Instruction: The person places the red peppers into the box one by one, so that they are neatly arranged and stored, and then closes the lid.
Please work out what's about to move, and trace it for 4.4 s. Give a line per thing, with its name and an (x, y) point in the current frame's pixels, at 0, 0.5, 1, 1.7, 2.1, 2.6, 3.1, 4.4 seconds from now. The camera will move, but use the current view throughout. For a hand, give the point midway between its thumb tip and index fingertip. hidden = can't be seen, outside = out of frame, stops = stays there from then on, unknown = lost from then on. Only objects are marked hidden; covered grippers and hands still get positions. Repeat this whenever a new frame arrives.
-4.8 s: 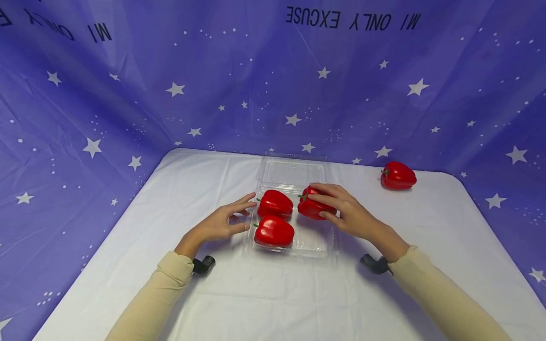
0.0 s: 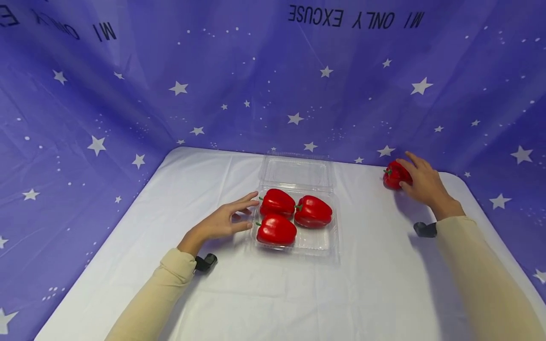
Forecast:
red bell pepper: (399, 174) (399, 175) (399, 176) (400, 179) (401, 178) (401, 179) (382, 208) (349, 213)
right hand: (400, 172) (397, 175) (394, 174) (397, 177) (396, 177) (397, 179) (380, 209) (341, 221)

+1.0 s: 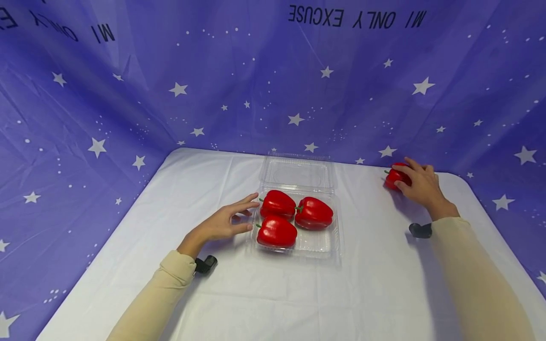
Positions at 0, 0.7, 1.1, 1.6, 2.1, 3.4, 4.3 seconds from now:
red bell pepper: (400, 177) (401, 180) (402, 179) (403, 180) (383, 210) (350, 215) (319, 235)
right hand: (396, 175) (398, 177) (398, 177) (398, 180) (381, 211) (342, 223) (311, 242)

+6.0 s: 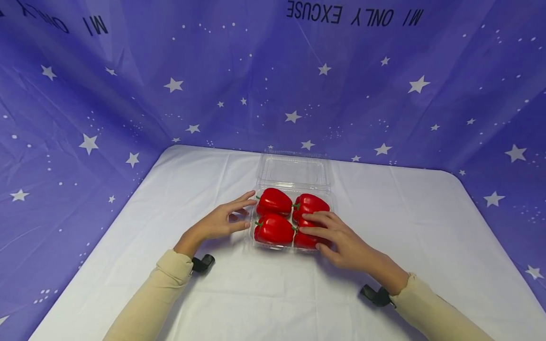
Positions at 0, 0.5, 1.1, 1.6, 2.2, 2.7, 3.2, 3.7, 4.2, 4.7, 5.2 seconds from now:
clear plastic box lid: (293, 170) (293, 170) (293, 170) (293, 170) (293, 170) (293, 170) (295, 170) (295, 170) (297, 164) (297, 157) (298, 156)
right hand: (308, 241) (308, 240) (322, 214) (335, 189) (337, 169) (334, 167) (330, 168) (331, 166) (332, 161) (334, 155) (334, 155)

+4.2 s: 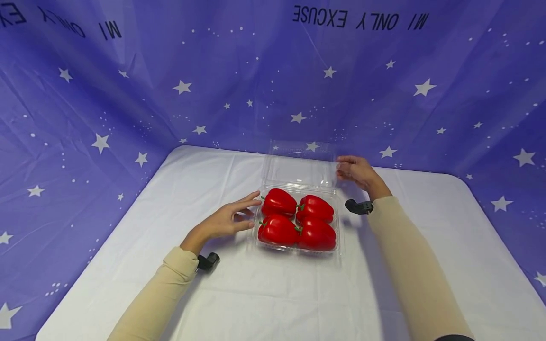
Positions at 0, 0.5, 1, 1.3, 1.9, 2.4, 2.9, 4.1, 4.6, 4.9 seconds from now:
clear plastic box lid: (301, 165) (302, 158) (303, 157) (302, 157) (303, 156) (303, 155) (302, 152) (304, 151) (305, 160) (304, 163)
left hand: (257, 214) (256, 215) (256, 212) (250, 189) (249, 158) (259, 147) (259, 146) (260, 144) (257, 142) (254, 150)
right hand: (337, 163) (338, 157) (339, 157) (339, 156) (340, 156) (339, 155) (339, 149) (347, 145) (355, 153) (353, 164)

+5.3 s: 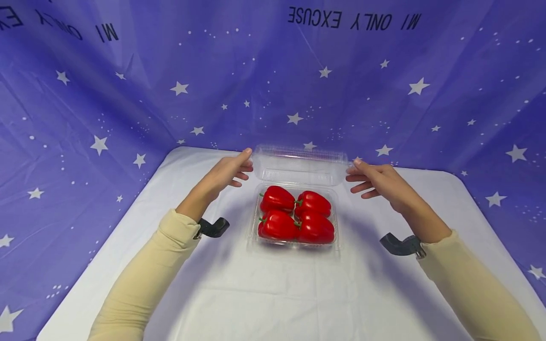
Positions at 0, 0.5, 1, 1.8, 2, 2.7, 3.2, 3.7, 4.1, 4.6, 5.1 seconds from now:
clear plastic box lid: (300, 165) (301, 168) (301, 175) (300, 188) (299, 192) (298, 203) stops
left hand: (251, 158) (251, 167) (249, 175) (248, 194) (248, 198) (249, 213) (251, 221) (252, 217) stops
right hand: (350, 167) (351, 177) (351, 185) (348, 206) (347, 212) (344, 225) (341, 231) (340, 226) (338, 225) stops

